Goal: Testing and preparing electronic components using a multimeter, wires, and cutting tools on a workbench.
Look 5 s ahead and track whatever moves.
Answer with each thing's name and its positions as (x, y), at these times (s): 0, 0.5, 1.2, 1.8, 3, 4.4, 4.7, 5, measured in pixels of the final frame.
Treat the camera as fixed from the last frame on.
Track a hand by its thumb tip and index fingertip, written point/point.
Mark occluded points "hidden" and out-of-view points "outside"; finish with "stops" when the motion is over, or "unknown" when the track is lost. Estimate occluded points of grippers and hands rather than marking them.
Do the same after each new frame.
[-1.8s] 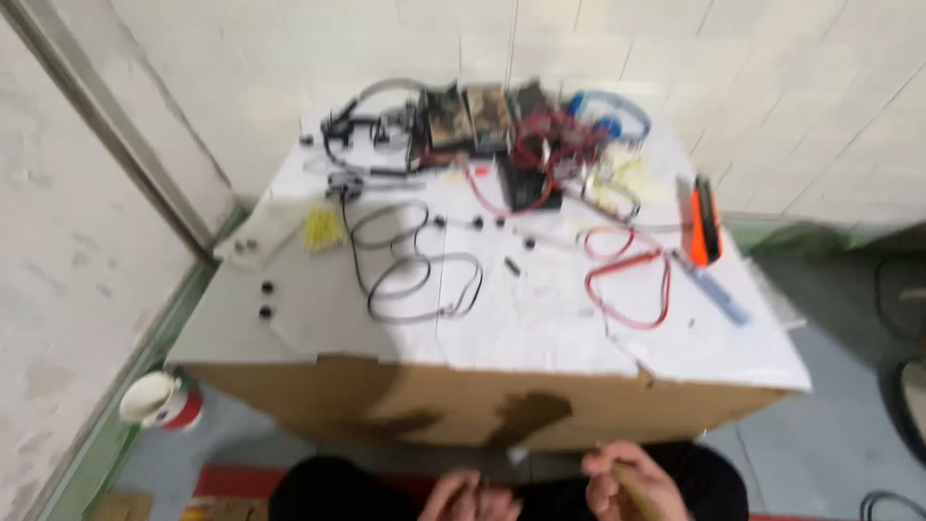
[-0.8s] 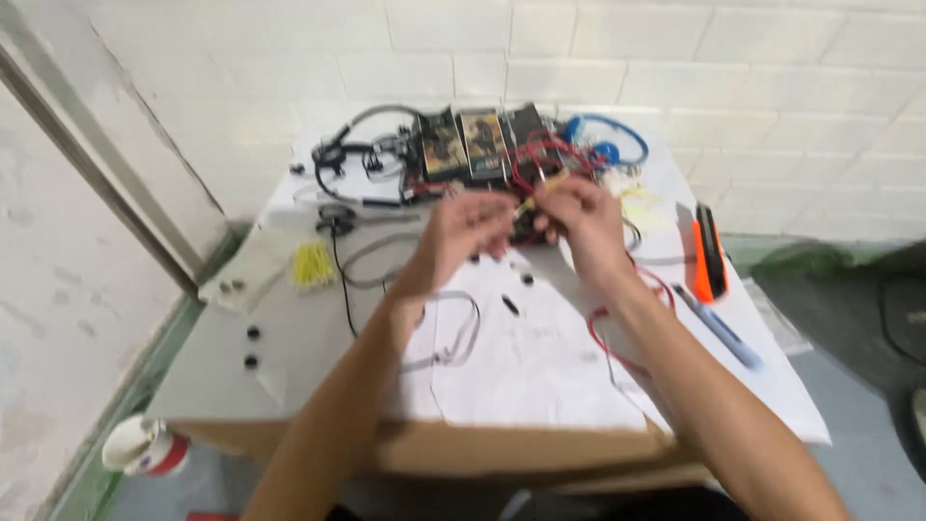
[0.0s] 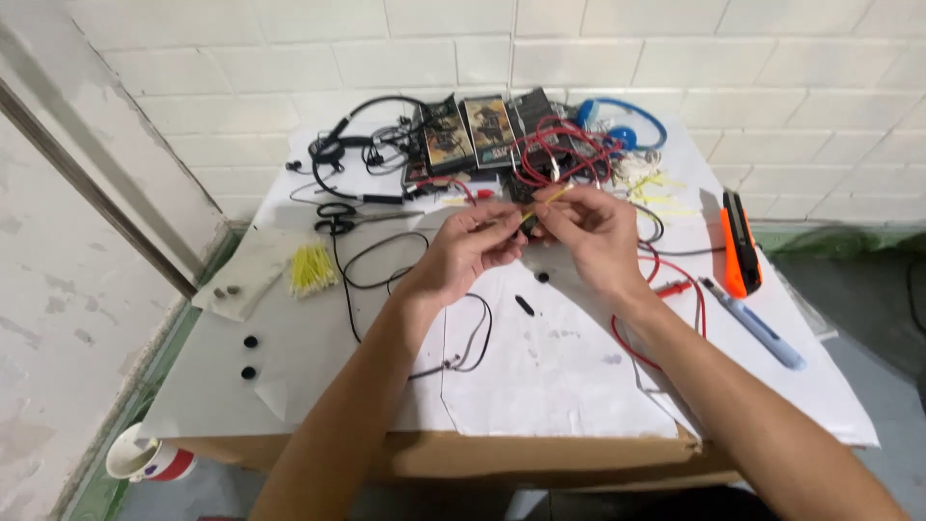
yellow cotton swab: (546, 203) (540, 210) (547, 211) (544, 215) (545, 215) (545, 215) (556, 208) (545, 221)
left hand: (515, 216)/(527, 208) (507, 217)/(523, 213) (518, 240)/(529, 213) (513, 236)/(532, 216) (511, 235)/(517, 199) (516, 230)/(518, 208) (520, 230)/(522, 205) (525, 236)/(525, 212)

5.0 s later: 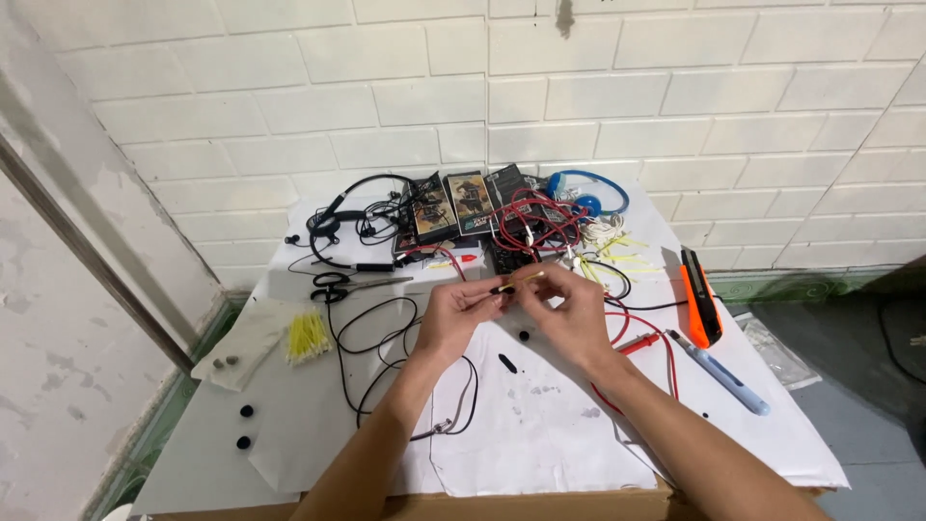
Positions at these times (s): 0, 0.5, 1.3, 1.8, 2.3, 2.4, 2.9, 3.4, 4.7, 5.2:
small black plastic casing piece: (499, 291) (495, 287) (490, 281) (491, 274) (494, 278) (496, 275) (496, 279) (498, 284) (489, 293) (492, 294)
left hand: (506, 295)/(505, 273) (500, 293)/(502, 276) (486, 275)/(497, 267) (488, 283)/(494, 257) (483, 281)/(495, 259) (487, 280)/(498, 257) (487, 284)/(497, 262) (506, 302)/(505, 269) (495, 300)/(495, 286) (497, 302)/(494, 287)

